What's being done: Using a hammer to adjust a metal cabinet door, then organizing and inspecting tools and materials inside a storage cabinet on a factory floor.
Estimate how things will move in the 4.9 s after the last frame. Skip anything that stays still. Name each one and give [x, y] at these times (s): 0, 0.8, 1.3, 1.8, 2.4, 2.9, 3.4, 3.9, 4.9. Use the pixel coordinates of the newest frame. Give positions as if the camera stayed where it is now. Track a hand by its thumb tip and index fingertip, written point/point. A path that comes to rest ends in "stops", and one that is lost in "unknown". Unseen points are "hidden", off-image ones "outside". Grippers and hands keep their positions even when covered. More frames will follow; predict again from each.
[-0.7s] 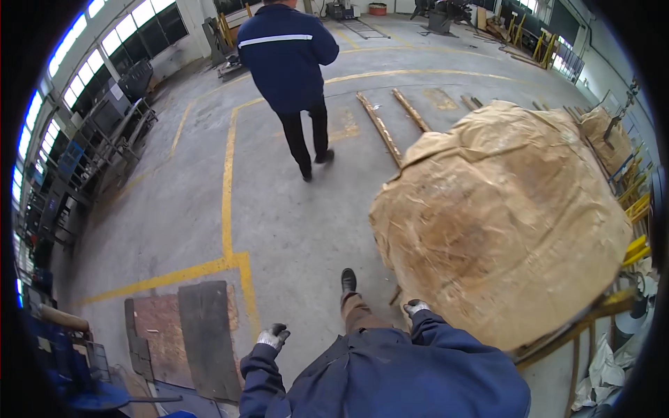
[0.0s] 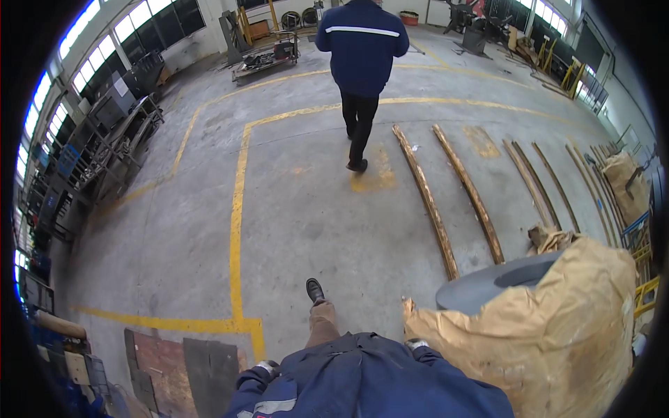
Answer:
left hand: [280, 369]/[277, 367] [266, 166]/[264, 169] [284, 137]/[282, 140] [318, 76]/[316, 78] [325, 62]/[322, 65] [336, 55]/[335, 58] [349, 39]/[348, 41] [347, 38]/[345, 40] [370, 32]/[369, 33]
right hand: [404, 342]/[406, 342] [364, 206]/[369, 215] [366, 117]/[366, 122] [374, 99]/[374, 102] [381, 72]/[381, 75] [385, 65]/[384, 67] [380, 58]/[380, 61] [388, 46]/[389, 49] [391, 39]/[391, 42]

